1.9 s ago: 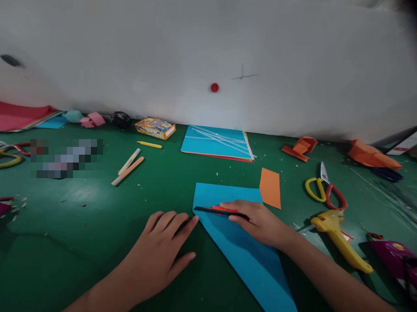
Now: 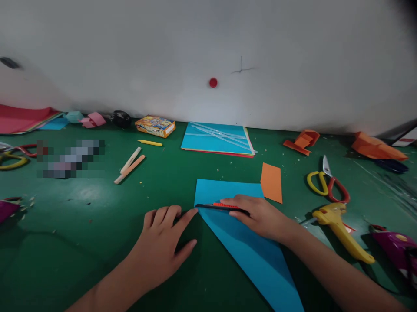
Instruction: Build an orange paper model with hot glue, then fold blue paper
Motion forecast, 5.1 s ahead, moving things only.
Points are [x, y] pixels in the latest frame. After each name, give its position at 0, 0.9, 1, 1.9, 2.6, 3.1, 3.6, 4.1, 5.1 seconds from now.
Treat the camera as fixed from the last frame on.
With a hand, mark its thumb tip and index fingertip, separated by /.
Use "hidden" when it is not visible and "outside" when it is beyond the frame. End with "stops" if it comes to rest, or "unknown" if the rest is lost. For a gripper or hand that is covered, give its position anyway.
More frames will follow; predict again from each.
red and black utility knife: [223, 207] [225, 207] [225, 207] [227, 206] [228, 207] [230, 206] stops
left hand: [189, 235]/[196, 212] [190, 235]/[196, 212] [190, 235]/[196, 212] [190, 234]/[196, 211] [190, 235]/[196, 211] [190, 235]/[197, 210] [190, 234]/[197, 211] [190, 235]/[196, 211] [203, 249]/[219, 226]
right hand: [230, 212]/[218, 202] [234, 211]/[221, 201] [234, 211]/[222, 201] [236, 210]/[223, 199] [237, 210]/[224, 199] [239, 211]/[225, 199] stops

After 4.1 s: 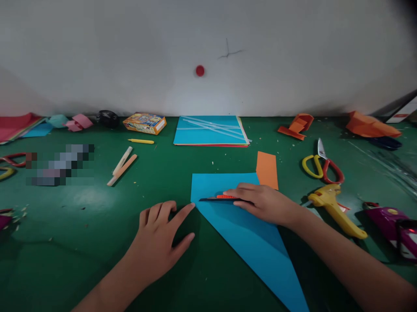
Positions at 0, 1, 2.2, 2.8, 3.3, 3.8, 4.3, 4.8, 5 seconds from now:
red and black utility knife: [227, 198] [227, 200] [230, 198] [231, 198] [233, 198] [234, 198] [235, 199] [237, 198] [238, 199]
left hand: [187, 230]/[192, 206] [201, 243]/[216, 218] stops
right hand: [236, 202]/[222, 192] [237, 204]/[222, 194] [239, 203]/[225, 192] [240, 202]/[225, 192] [241, 201]/[227, 191] [242, 202]/[228, 191] [243, 203]/[229, 192] [246, 202]/[231, 192] [247, 201]/[232, 191]

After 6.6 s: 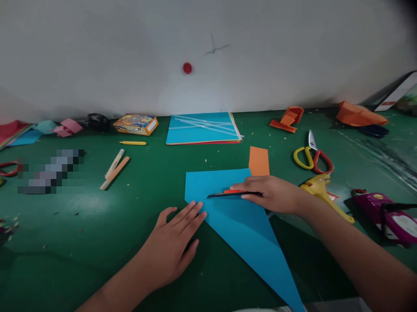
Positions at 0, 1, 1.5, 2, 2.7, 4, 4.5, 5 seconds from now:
red and black utility knife: [235, 193] [238, 192] [240, 191] [242, 192] [244, 191] [248, 190] [250, 189] [251, 189]
right hand: [242, 196]/[229, 188] [246, 195]/[232, 187] [248, 195]/[233, 187] [249, 194]/[235, 187] [251, 194]/[236, 186] [255, 193]/[240, 186] stops

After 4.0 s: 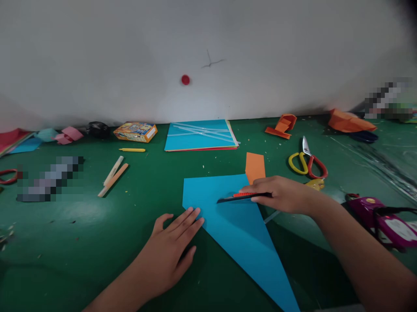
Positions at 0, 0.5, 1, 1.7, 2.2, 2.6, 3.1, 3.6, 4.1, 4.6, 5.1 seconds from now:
red and black utility knife: [244, 196] [246, 195] [248, 195] [249, 195] [252, 194] [252, 193] [254, 193] [257, 192] stops
left hand: [191, 243]/[206, 219] [191, 243]/[206, 219] [191, 243]/[206, 219] [191, 242]/[206, 219] [192, 242]/[207, 219] [191, 242]/[206, 219] [192, 243]/[206, 219] [192, 243]/[206, 219] [192, 243]/[205, 219] [211, 236]/[215, 222] [233, 240]/[245, 219]
right hand: [251, 199]/[237, 191] [253, 199]/[237, 192] [253, 199]/[238, 192] [255, 198]/[240, 191] [258, 198]/[242, 190] [259, 198]/[243, 191] [261, 197]/[245, 190] [263, 197]/[248, 190] stops

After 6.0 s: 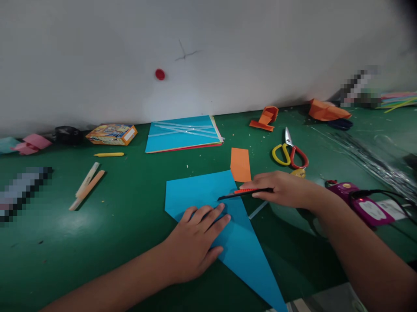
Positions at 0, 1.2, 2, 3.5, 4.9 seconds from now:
red and black utility knife: [246, 192] [249, 190] [254, 189] [260, 188] [266, 187]
right hand: [253, 196]/[237, 188] [256, 194]/[240, 187] [259, 192]/[245, 186] [266, 192]/[253, 187] [273, 191]/[259, 184]

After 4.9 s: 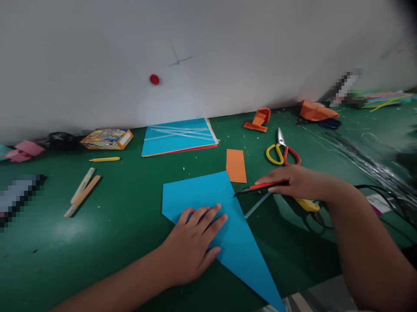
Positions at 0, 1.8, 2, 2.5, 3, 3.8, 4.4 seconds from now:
red and black utility knife: [261, 186] [267, 142] [251, 131] [246, 155] stops
angular blue paper sheet: [216, 223] [211, 221] [201, 211] [183, 212] [182, 222] [178, 234] [177, 234]
left hand: [218, 246]/[228, 218] [206, 249]/[222, 223] [188, 229]/[211, 216] [188, 223]/[200, 212] [171, 199]/[179, 185] [172, 197]/[178, 181] [173, 197]/[179, 181]
right hand: [268, 190]/[254, 184] [273, 154]/[271, 129] [260, 146]/[250, 130] [217, 174]/[209, 159] [199, 210]/[193, 191] [186, 204]/[187, 180] [187, 207]/[187, 180]

